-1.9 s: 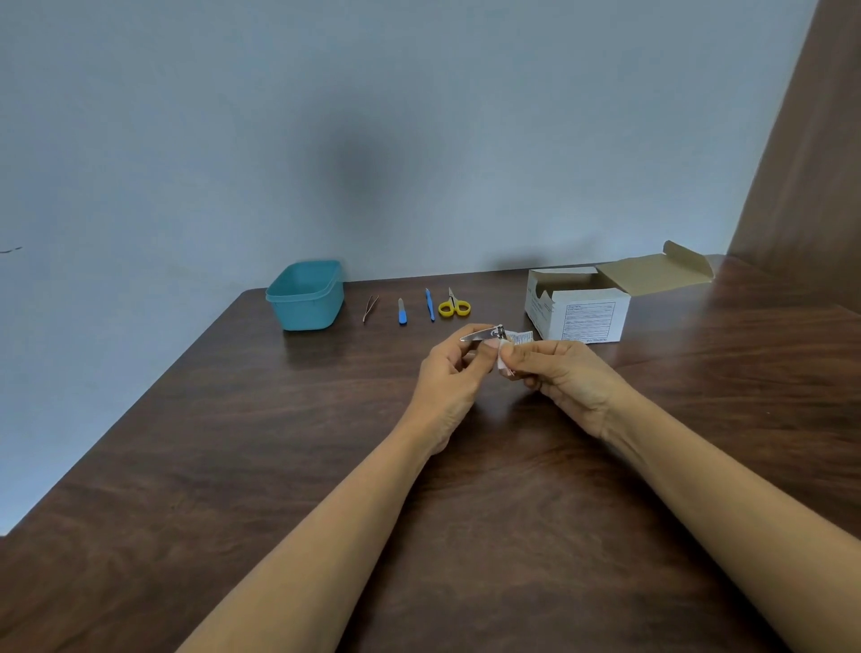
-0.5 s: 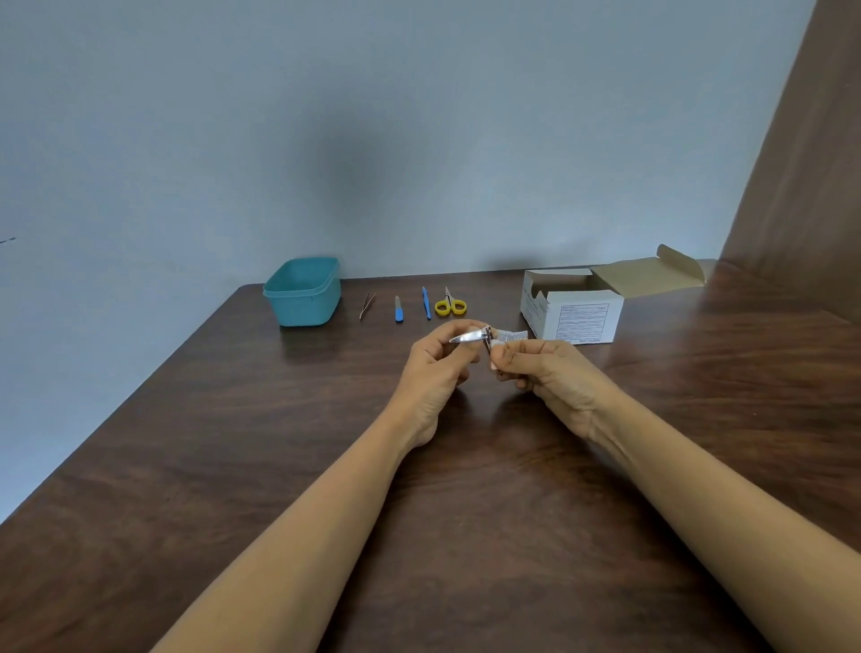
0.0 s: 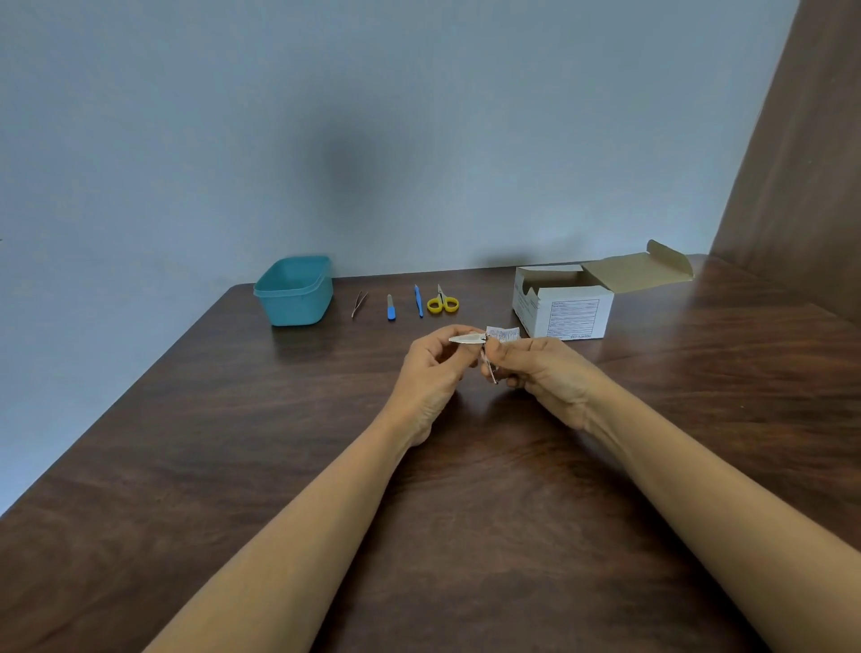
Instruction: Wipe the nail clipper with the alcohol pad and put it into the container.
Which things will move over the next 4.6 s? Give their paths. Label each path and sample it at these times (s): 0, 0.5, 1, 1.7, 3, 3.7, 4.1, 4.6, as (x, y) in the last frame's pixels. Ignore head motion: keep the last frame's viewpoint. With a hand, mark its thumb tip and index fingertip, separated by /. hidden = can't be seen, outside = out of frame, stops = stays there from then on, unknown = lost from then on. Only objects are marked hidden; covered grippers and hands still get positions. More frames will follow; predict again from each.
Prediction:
metal nail clipper: (479, 342) (478, 340) (477, 337) (480, 340) (491, 377) (480, 372) (489, 378) (486, 378)
left hand: (480, 336)/(493, 332) (479, 334)/(494, 331) (480, 333)/(493, 335) (479, 332)/(490, 331) (500, 350)/(504, 373) (495, 347)/(495, 371) (494, 362)/(498, 376) (495, 356)/(498, 379)
right hand: (478, 342)/(471, 362) (478, 337)/(471, 367) (477, 337)/(471, 368) (486, 330)/(480, 350) (491, 353)/(480, 352) (489, 340)/(482, 348) (490, 346)/(482, 348) (490, 361)/(495, 340)

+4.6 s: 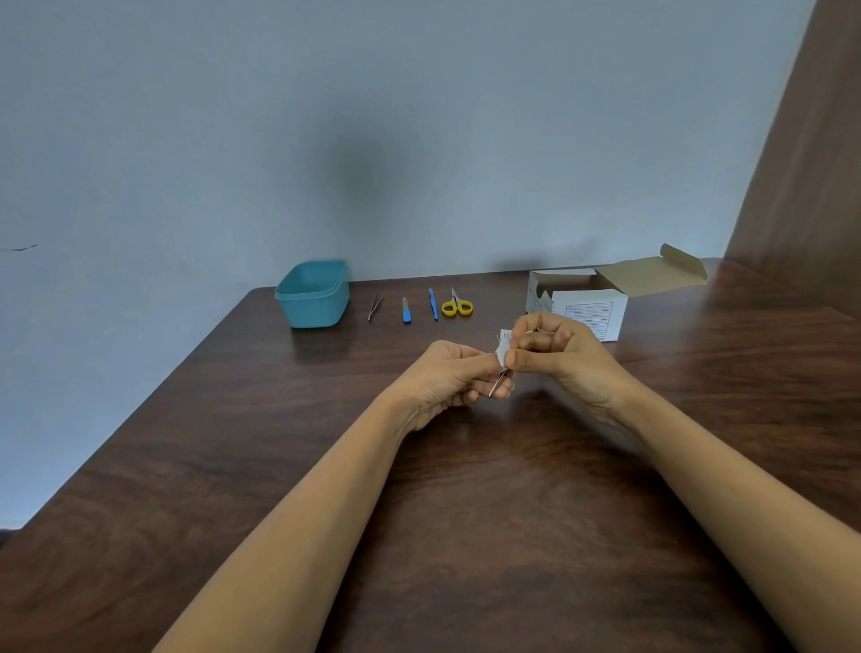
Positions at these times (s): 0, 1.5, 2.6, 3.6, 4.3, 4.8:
metal nail clipper: (502, 378) (490, 340) (460, 324) (332, 256) hidden hidden
white alcohol pad: (504, 350) (516, 331) (495, 355) (434, 300) (427, 309) (426, 307)
left hand: (511, 357)/(514, 379) (484, 331)/(493, 328) (458, 319)/(470, 313) (324, 244)/(328, 249) (324, 270)/(324, 268) (317, 269)/(315, 263)
right hand: (506, 361)/(511, 341) (512, 334)/(545, 339) (487, 360)/(506, 350) (437, 309)/(453, 312) (428, 314)/(438, 319) (428, 313)/(438, 316)

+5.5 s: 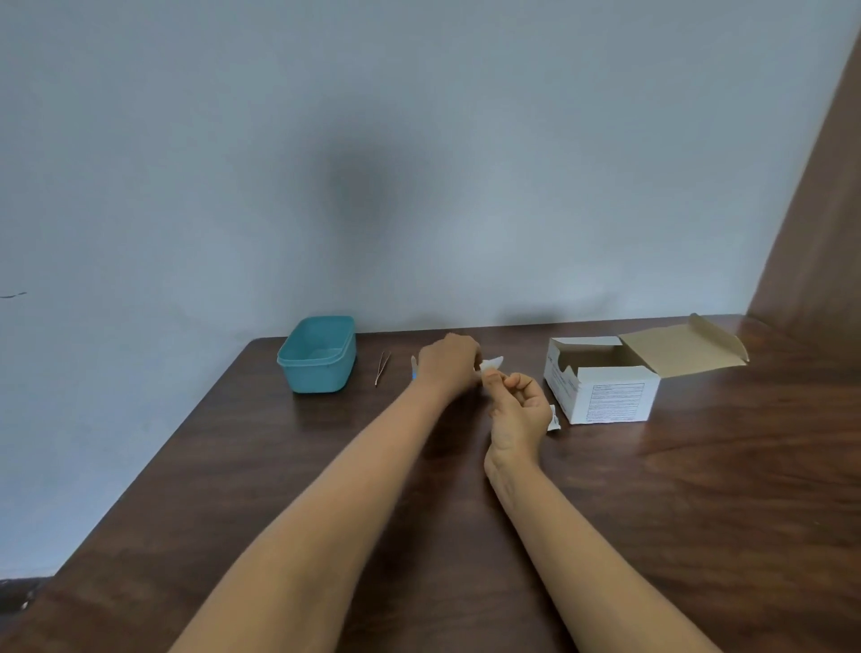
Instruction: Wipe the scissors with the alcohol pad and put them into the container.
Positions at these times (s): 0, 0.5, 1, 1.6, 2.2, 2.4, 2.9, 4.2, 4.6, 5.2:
white alcohol pad: (491, 365) (488, 363) (488, 368) (466, 448) (470, 462) (456, 506) (472, 456) (516, 420) (514, 422) (496, 435)
yellow-handled scissors: hidden hidden (425, 349) (447, 426) (449, 430) (432, 463) (471, 414) (497, 437) stops
left hand: (476, 363)/(476, 361) (482, 356)/(481, 356) (398, 362)/(407, 355) (415, 456)/(435, 445) (383, 435)/(410, 438) (366, 425)/(393, 432) (443, 435)/(469, 451) (477, 466)/(478, 477) stops
right hand: (485, 369)/(504, 383) (481, 371)/(501, 385) (481, 374)/(509, 385) (464, 456)/(494, 459) (464, 464)/(502, 468) (456, 508)/(495, 493) (470, 464)/(507, 466) (506, 423)/(538, 435) (505, 426)/(552, 446) (489, 438)/(533, 452)

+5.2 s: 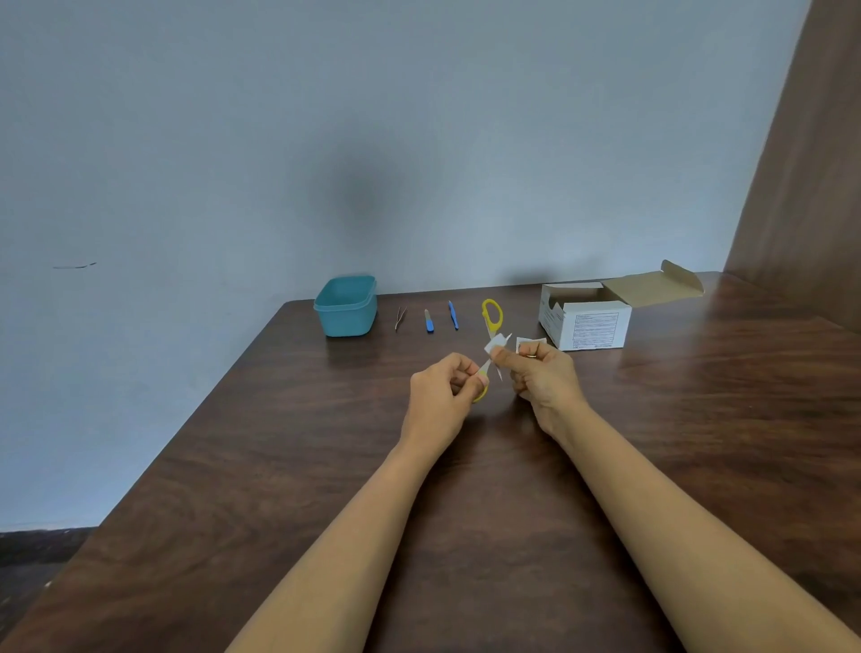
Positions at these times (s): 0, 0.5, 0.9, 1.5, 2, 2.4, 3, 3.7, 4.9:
white alcohol pad: (495, 345) (510, 338) (513, 333) (488, 351) (494, 351) (494, 355) (489, 354) (493, 348) (501, 344)
yellow-handled scissors: (494, 350) (502, 352) (501, 349) (484, 348) (487, 351) (489, 349) (464, 335) (489, 348) (493, 355)
left hand: (484, 371)/(482, 377) (492, 375)/(491, 379) (490, 374)/(489, 379) (477, 369)/(476, 373) (479, 370)/(478, 374) (481, 370)/(479, 374) (457, 359)/(459, 360) (479, 369)/(477, 372) (484, 377)/(482, 379)
right hand: (490, 349)/(524, 355) (502, 342)/(537, 351) (505, 338)/(537, 349) (485, 356)/(512, 356) (487, 358)/(517, 357) (487, 360)/(517, 355) (485, 358)/(515, 357) (485, 353)/(512, 356) (495, 347)/(527, 353)

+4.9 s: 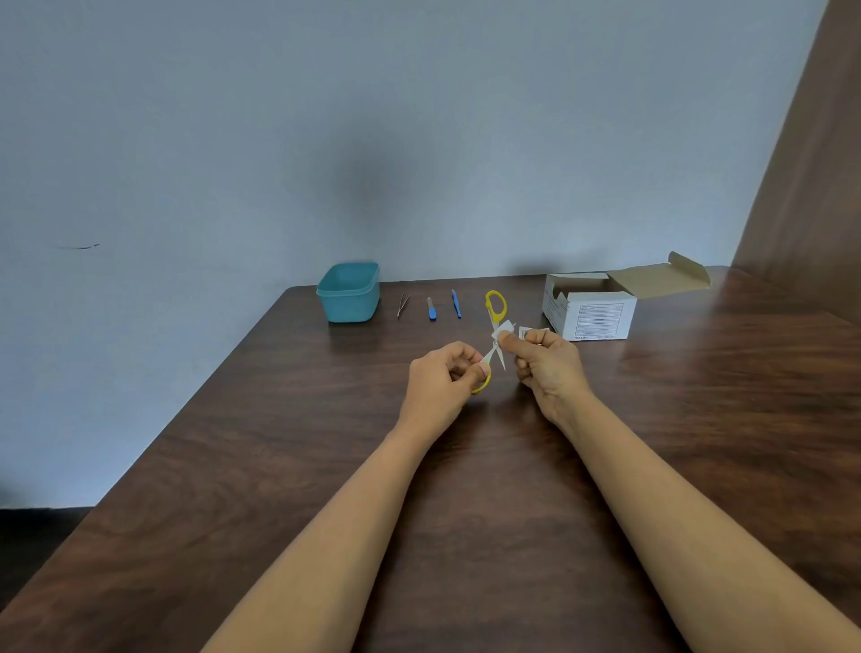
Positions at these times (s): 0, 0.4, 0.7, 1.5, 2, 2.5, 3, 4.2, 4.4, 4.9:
white alcohol pad: (503, 331) (486, 345) (472, 362) (520, 317) (516, 320) (491, 332) (470, 361) (471, 359) (475, 353) (479, 344)
yellow-handled scissors: (495, 342) (486, 334) (479, 330) (488, 337) (479, 335) (483, 353) (462, 350) (464, 349) (472, 355) (475, 354)
left hand: (486, 364)/(483, 366) (471, 353)/(473, 356) (454, 342)/(461, 344) (455, 341)/(464, 345) (438, 330)/(442, 333) (468, 336)/(476, 334) (444, 326)/(454, 322) (444, 328)/(456, 319) (454, 331)/(466, 323) (457, 333)/(469, 325)
right hand: (497, 334)/(530, 340) (483, 351)/(516, 346) (470, 371)/(501, 354) (517, 322)/(520, 316) (510, 322)/(507, 320) (489, 335)/(487, 339) (468, 362)/(467, 364) (470, 360)/(468, 362) (473, 358)/(475, 357) (480, 343)/(480, 348)

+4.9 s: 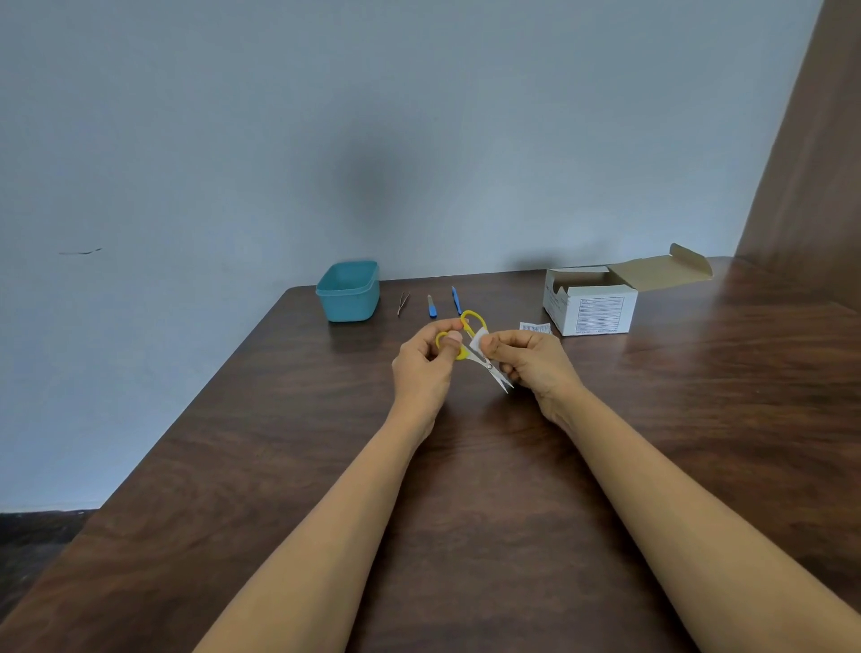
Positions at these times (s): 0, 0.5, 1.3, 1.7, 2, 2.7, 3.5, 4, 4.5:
white alcohol pad: (479, 341) (498, 328) (506, 327) (491, 338) (486, 349) (473, 396) (475, 352) (471, 353) (481, 346)
yellow-handled scissors: (475, 350) (493, 355) (459, 345) (439, 341) (430, 342) (431, 352) (460, 303) (471, 311) (485, 323)
left hand: (457, 330)/(468, 321) (465, 332)/(479, 318) (420, 326)/(428, 322) (399, 315)/(409, 310) (396, 310)/(406, 303) (418, 294)/(410, 266) (460, 329)/(470, 364) (461, 340)/(472, 370) (476, 348)/(473, 379)
right hand: (479, 340)/(479, 344) (496, 328)/(489, 332) (502, 318)/(501, 334) (489, 333)/(491, 352) (483, 345)/(476, 360) (462, 387)/(465, 397) (475, 345)/(470, 352) (471, 349)/(475, 351) (478, 338)/(482, 346)

